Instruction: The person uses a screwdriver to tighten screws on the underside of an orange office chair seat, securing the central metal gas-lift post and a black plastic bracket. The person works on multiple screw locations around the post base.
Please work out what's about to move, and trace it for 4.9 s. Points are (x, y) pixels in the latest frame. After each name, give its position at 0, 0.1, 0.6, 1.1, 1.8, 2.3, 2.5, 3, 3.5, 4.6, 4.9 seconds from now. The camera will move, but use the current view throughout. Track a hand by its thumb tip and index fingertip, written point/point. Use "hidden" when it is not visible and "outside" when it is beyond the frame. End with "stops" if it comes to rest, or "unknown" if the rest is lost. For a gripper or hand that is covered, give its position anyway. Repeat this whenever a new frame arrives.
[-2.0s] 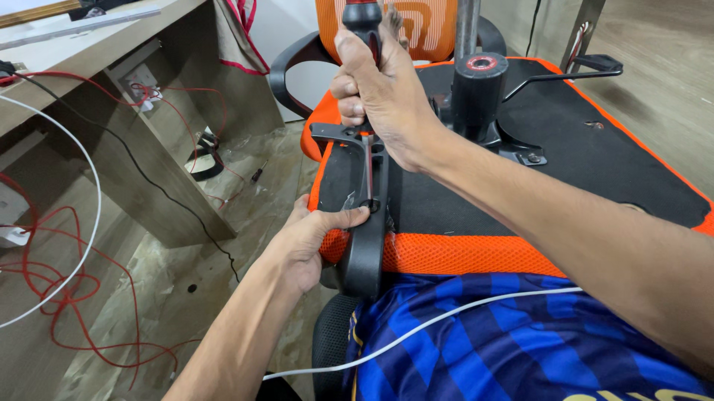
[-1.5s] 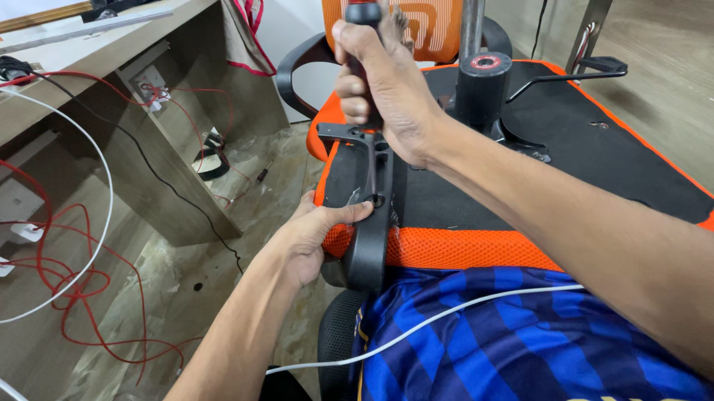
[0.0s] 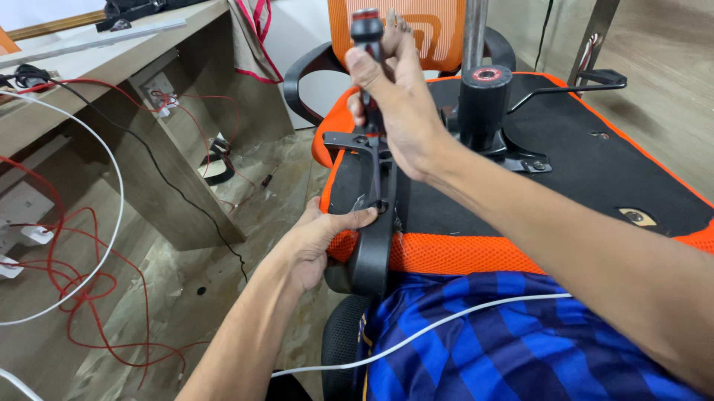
red and black screwdriver: (371, 95) (373, 97) (365, 98) (466, 67) (609, 70) (581, 66) (581, 65) (576, 70) (567, 74) (558, 75) (558, 74)
left hand: (375, 215)/(346, 193) (375, 215)/(343, 194) (376, 218)/(347, 196) (387, 214)/(402, 175) (517, 194)/(525, 177) (513, 178)/(515, 175) (525, 184)/(524, 172) (524, 183)/(522, 169) stops
right hand: (355, 49)/(366, 46) (370, 44)/(364, 49) (356, 71)/(361, 61) (481, 8)/(463, 29) (653, 14)/(624, 21) (613, 14)/(591, 16) (613, 11)/(592, 13) (609, 12)/(586, 15) (581, 20)/(570, 26) (548, 29)/(571, 18) (594, 25)/(574, 18)

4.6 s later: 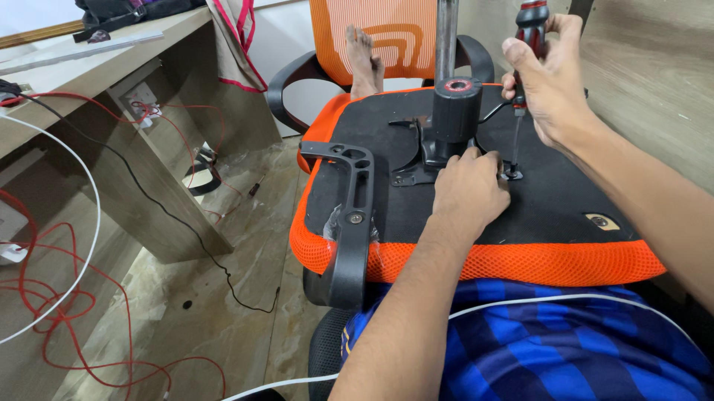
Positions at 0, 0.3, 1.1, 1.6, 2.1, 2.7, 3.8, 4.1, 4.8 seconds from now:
left hand: (495, 185)/(495, 169) (498, 183)/(494, 169) (493, 183)/(494, 172) (516, 179)/(500, 164) (509, 173)/(506, 158) (506, 172)/(506, 162) (512, 171)/(504, 165) (511, 171)/(507, 158) (513, 172)/(504, 164)
right hand: (510, 40)/(533, 29) (553, 36)/(536, 28) (533, 39)/(529, 44) (523, 44)/(509, 46) (530, 44)/(528, 45) (522, 53)/(537, 33) (513, 59)/(527, 38) (533, 50)/(529, 36) (514, 77)/(522, 61)

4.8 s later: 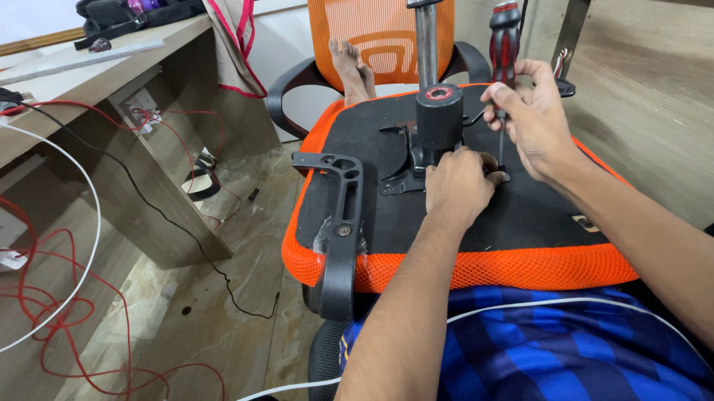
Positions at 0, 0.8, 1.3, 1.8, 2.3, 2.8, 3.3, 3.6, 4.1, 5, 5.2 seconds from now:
red and black screwdriver: (503, 80) (501, 82) (484, 71) (414, 77) (403, 80) (407, 82) stops
left hand: (501, 178)/(493, 170) (501, 161)/(498, 146) (479, 136)/(481, 132) (424, 136)/(432, 136) (421, 137)/(429, 137) (424, 138)/(431, 138) stops
right hand: (499, 85)/(507, 69) (511, 92)/(498, 80) (505, 106)/(496, 101) (491, 178)/(492, 170) (495, 177)/(492, 171) (494, 175)/(483, 167) (493, 172)/(492, 162) (494, 177)/(483, 167) (487, 183)/(511, 176) (496, 181)/(503, 174) (493, 179)/(487, 165)

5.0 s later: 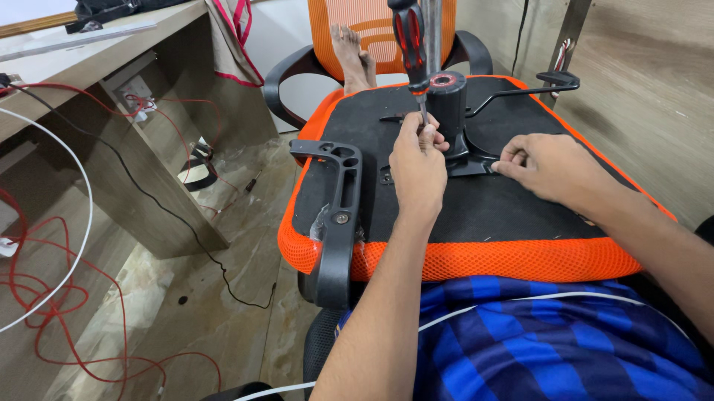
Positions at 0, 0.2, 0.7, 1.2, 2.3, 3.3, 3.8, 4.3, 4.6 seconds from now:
right hand: (500, 171)/(507, 165) (498, 169)/(492, 155) (496, 168)/(496, 152) (497, 169)/(492, 150) (497, 170)/(512, 156) (499, 170)/(508, 159) (501, 169)/(507, 163) (497, 171)/(510, 161) (504, 167)/(489, 160)

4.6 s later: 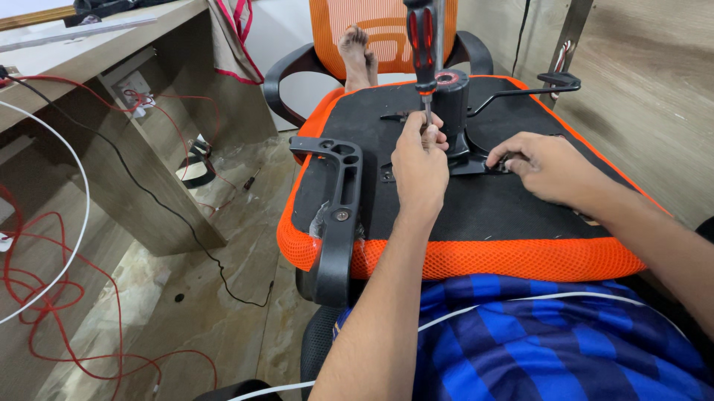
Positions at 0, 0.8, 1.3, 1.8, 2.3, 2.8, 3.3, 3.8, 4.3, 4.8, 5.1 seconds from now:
red and black screwdriver: (424, 69) (416, 66) (340, 86) (341, 92) (338, 92) (338, 91) (337, 94) (337, 93) stops
dark metal screw: (501, 164) (494, 151) (402, 157) (397, 160) (397, 158) (398, 158) hidden hidden hidden hidden hidden
left hand: (432, 128)/(440, 127) (422, 127)/(430, 123) (371, 143)/(382, 141) stops
right hand: (505, 166)/(491, 159) (493, 152)/(482, 147) (409, 156)/(398, 148) (387, 169)/(382, 153) (391, 168)/(386, 154) (392, 167)/(387, 155) (394, 169)/(386, 156) (395, 172)/(395, 163) (391, 169)/(390, 160) (393, 168)/(383, 154) (396, 169)/(391, 157)

